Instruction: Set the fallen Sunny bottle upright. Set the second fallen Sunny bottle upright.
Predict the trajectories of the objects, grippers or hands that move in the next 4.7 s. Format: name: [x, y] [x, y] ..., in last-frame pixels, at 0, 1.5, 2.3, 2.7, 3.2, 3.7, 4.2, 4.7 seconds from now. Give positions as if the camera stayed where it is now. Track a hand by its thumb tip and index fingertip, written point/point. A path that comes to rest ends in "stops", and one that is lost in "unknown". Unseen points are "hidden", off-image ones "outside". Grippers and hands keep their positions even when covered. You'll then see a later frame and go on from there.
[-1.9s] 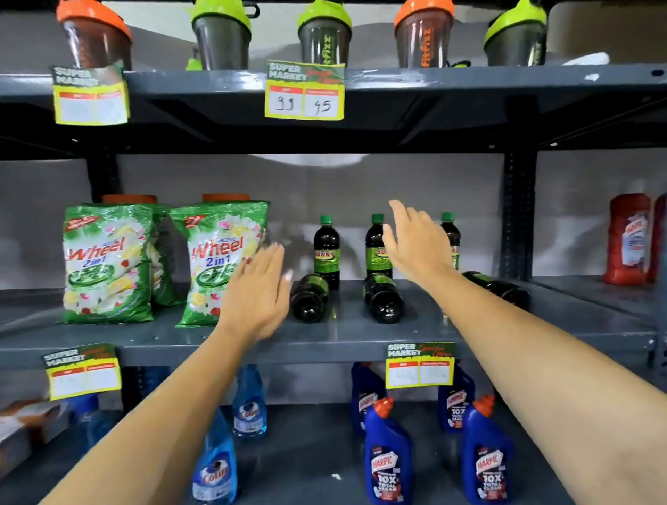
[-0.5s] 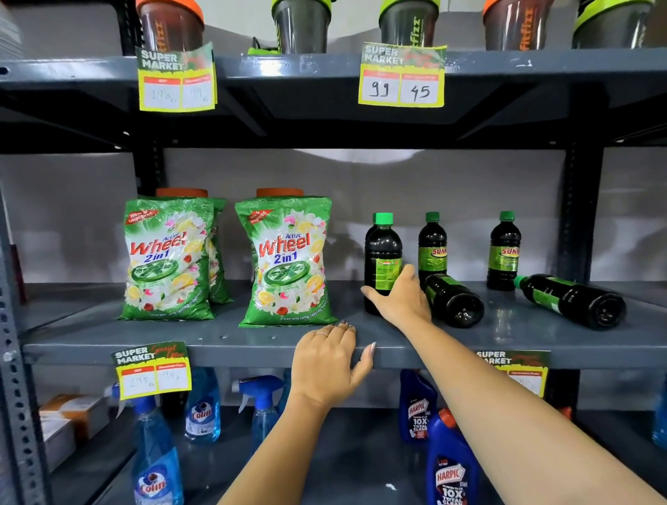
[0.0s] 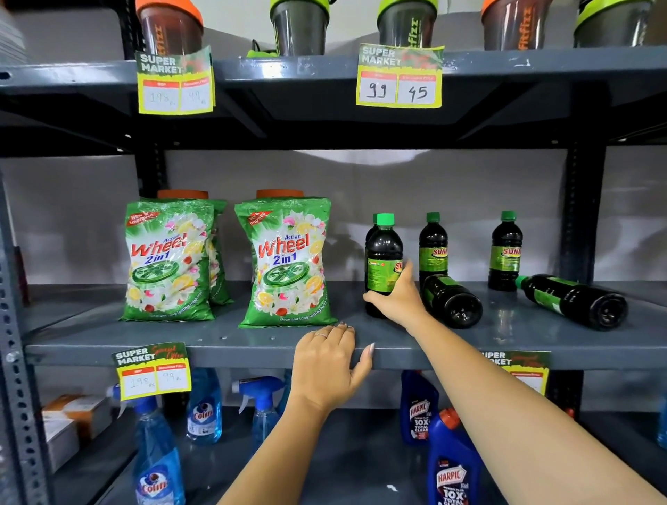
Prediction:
dark Sunny bottle with green cap: [385, 267] [392, 278] stops
dark Sunny bottle with green cap: [449, 299] [449, 299] [449, 299] [456, 293] [463, 266] stops
left hand: [365, 341]/[347, 335] [378, 346]/[347, 336] [475, 351]/[464, 320] [466, 350]/[451, 336] [465, 349]/[452, 335] [469, 346]/[452, 336] [469, 346]/[452, 337] [464, 345]/[444, 330]
right hand: [365, 297]/[406, 261] [372, 299]/[400, 264] [458, 264]/[468, 280] [442, 272]/[459, 283] [443, 280]/[471, 254] [448, 286]/[466, 260] [447, 295]/[460, 261] [444, 289]/[464, 260]

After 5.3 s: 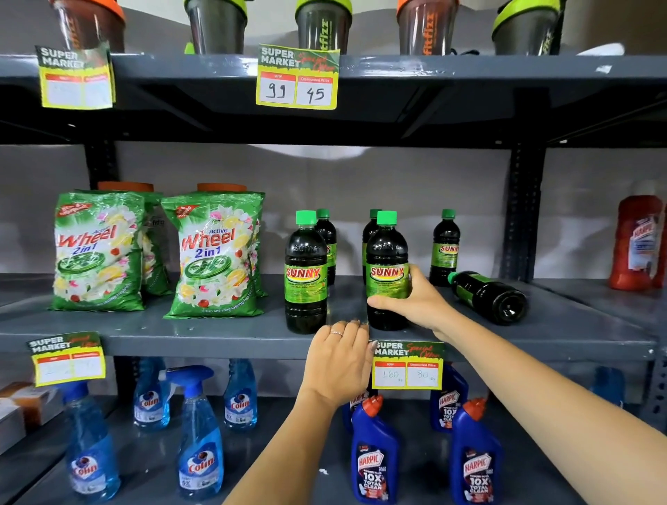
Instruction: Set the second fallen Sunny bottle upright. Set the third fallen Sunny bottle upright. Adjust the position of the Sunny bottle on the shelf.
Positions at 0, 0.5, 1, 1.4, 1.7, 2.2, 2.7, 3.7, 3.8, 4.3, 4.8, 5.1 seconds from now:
dark Sunny bottle with green cap: [488, 296] [488, 296] [491, 297] [483, 262] [488, 264] [480, 265] [482, 265] [492, 270] [496, 272] [506, 275] stops
left hand: [370, 339]/[358, 334] [404, 346]/[413, 314] [479, 330]/[449, 309] [480, 329]/[449, 309] [483, 330]/[449, 310] [485, 333]/[450, 310] [486, 332]/[451, 310] [481, 330]/[452, 310] [481, 331]/[452, 309] [483, 330]/[454, 309] [457, 313]/[452, 298] [320, 299]/[287, 287]
right hand: [367, 300]/[390, 271] [453, 240]/[461, 232] [460, 282]/[479, 296] [462, 259]/[490, 259] [460, 273]/[495, 256] [465, 285]/[500, 253] [462, 294]/[467, 275] [478, 293]/[479, 276] [482, 296]/[482, 279] [491, 302]/[492, 284] [547, 260]/[542, 248] [391, 297]/[412, 276]

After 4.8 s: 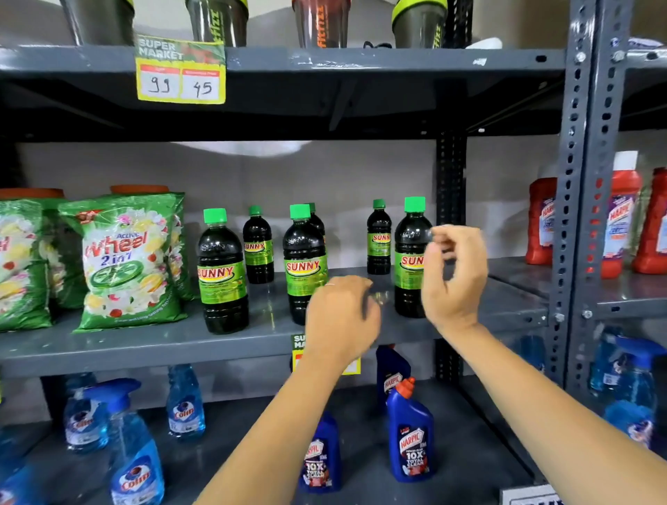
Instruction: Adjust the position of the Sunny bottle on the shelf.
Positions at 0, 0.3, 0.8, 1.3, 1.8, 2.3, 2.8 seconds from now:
dark Sunny bottle with green cap: [305, 267] [305, 267] [313, 268] [316, 267] [316, 268] [312, 269] [319, 268]
left hand: [367, 300]/[365, 285] [235, 298]/[201, 289] [249, 313]/[215, 317] [253, 315]/[216, 320] [254, 316]/[216, 318] [292, 314]/[260, 280] [339, 312]/[323, 299]
right hand: [436, 243]/[433, 232] [306, 290]/[334, 267] [297, 308]/[316, 292] [301, 309]/[317, 293] [300, 312]/[317, 296] [374, 282]/[404, 261] [398, 307]/[419, 275]

